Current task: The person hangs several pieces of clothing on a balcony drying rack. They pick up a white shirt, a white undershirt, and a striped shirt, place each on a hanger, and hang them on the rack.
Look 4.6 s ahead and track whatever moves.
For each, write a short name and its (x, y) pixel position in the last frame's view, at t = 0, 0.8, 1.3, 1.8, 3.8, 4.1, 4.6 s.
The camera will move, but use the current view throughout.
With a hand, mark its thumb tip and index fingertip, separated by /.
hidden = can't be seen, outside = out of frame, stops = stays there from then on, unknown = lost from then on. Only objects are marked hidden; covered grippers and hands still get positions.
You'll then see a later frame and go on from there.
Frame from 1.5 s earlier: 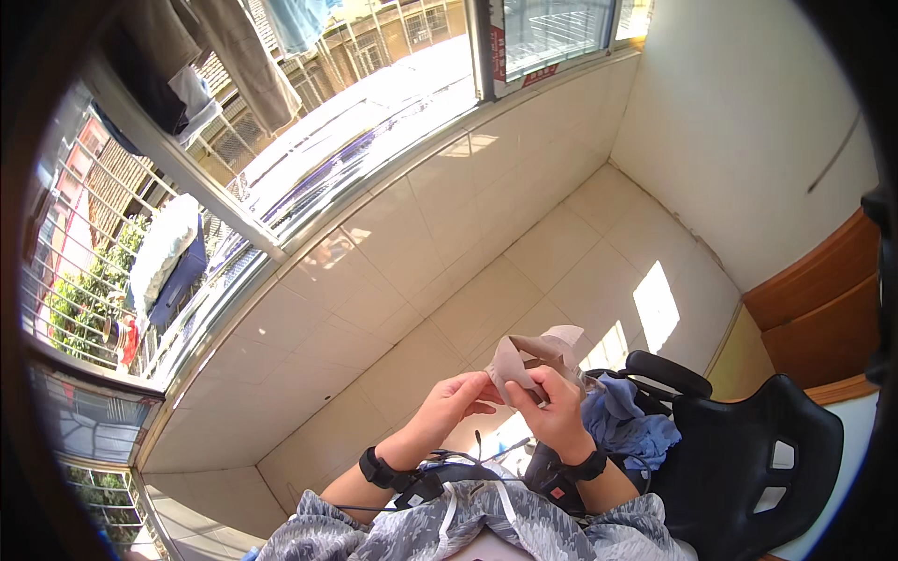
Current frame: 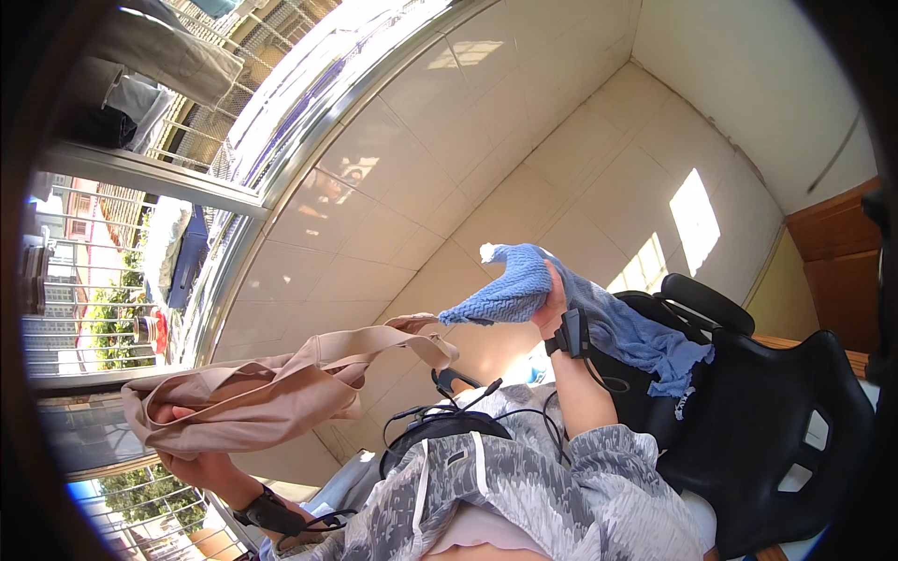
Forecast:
pinkish-beige garment with straps: (260, 398) (295, 401) (216, 461) (194, 462) (212, 531) (210, 510) (185, 528)
blue knitted sweater: (582, 309) (192, 343) (172, 382) (164, 441) (135, 503) (133, 514) (122, 511)
left hand: (151, 435)/(141, 402) (282, 379)/(271, 346) (205, 451)/(205, 441) (186, 451)/(185, 453) (176, 521)/(179, 527) (181, 495)/(179, 503) (175, 527)/(180, 538)
right hand: (541, 260)/(528, 262) (168, 287)/(149, 323) (158, 313)/(163, 332) (186, 445)/(183, 445) (106, 469)/(113, 471) (101, 484)/(108, 490) unknown

